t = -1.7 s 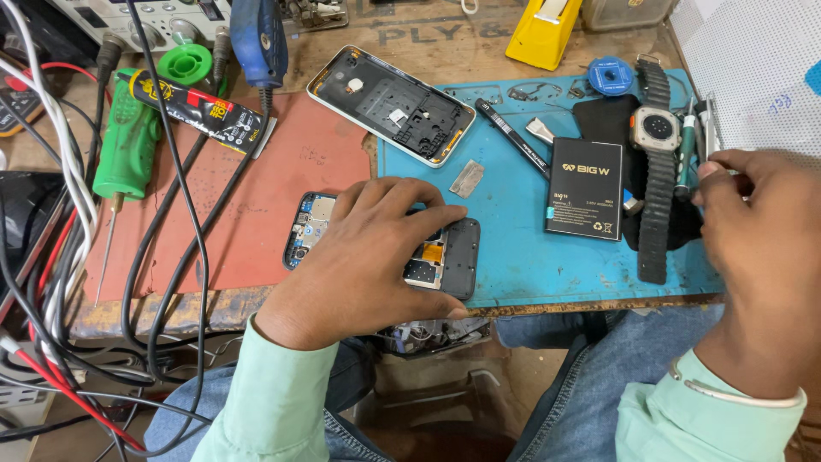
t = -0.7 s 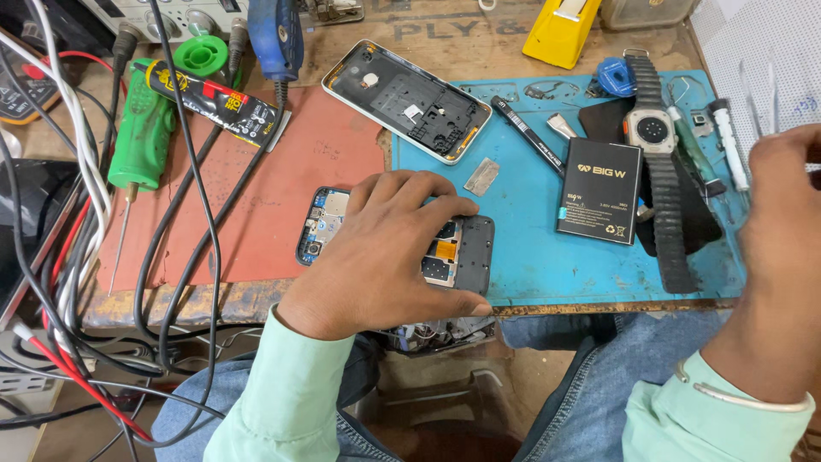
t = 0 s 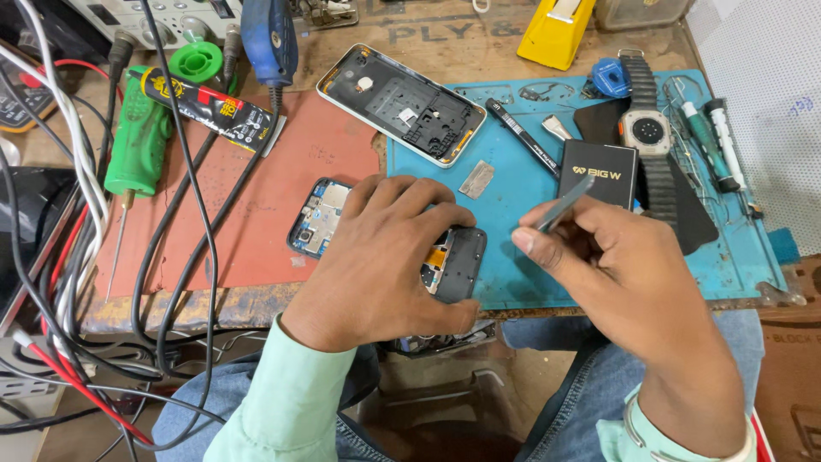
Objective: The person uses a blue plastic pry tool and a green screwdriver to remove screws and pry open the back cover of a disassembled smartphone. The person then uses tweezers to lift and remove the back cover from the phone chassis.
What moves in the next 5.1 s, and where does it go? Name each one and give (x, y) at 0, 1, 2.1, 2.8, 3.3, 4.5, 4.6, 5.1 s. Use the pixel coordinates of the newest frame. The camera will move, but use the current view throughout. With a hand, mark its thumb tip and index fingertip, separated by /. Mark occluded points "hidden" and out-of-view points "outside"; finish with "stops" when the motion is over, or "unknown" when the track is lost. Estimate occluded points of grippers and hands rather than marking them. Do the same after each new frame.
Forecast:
curved metal tweezers: (554, 214) (566, 303) (543, 332) (545, 329) (536, 341) (534, 306) stops
small black plastic cover plate: (462, 264) (449, 284) stops
left hand: (469, 311)/(462, 224) (455, 323)/(459, 256) (470, 319)/(458, 252) (475, 321)/(457, 253) (473, 325)/(457, 252) (473, 317)/(457, 244) (473, 317)/(457, 244) (462, 309)/(457, 241)
right hand: (531, 237)/(532, 225) (506, 294)/(505, 276) (526, 328)/(520, 303) (520, 326)/(522, 301) (515, 347)/(519, 320) (516, 323)/(517, 283) (508, 319)/(513, 282) (504, 316)/(517, 289)

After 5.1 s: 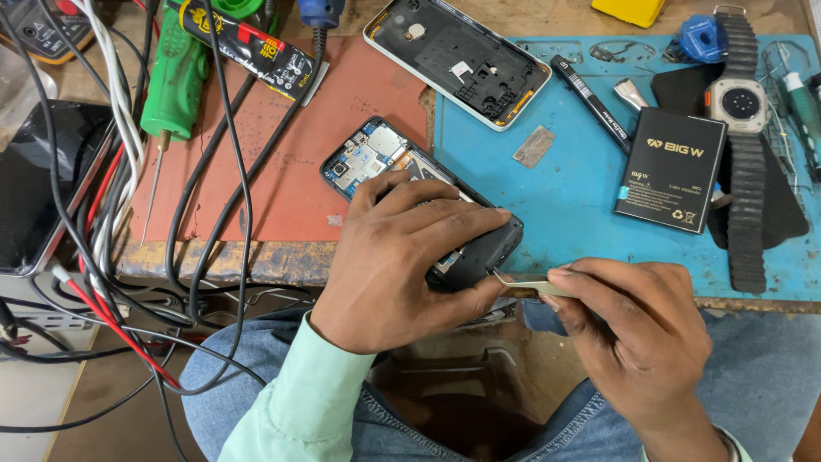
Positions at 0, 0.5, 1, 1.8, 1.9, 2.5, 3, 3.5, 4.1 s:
curved metal tweezers: (577, 294) (644, 286) (731, 289) (736, 282) (733, 285) (722, 289) (747, 230) (729, 271) (620, 237)
small black plastic cover plate: (485, 254) (491, 251) (561, 234) (597, 231) (597, 231) (597, 231) (597, 231) (597, 231) hidden
left hand: (498, 287)/(501, 214) (499, 292)/(499, 214) (503, 314)/(501, 205) (463, 313)/(418, 257) (462, 314)/(415, 257) (463, 313)/(419, 261) (464, 300)/(436, 258) (484, 308)/(456, 254) (486, 310)/(454, 257)
right hand: (540, 298)/(559, 272) (599, 288)/(607, 278) (601, 243)/(644, 281) (648, 231)/(682, 284) (646, 231)/(684, 291) (650, 254)/(675, 290) (732, 253)/(743, 215) (683, 254)/(709, 222) (556, 209)/(574, 190)

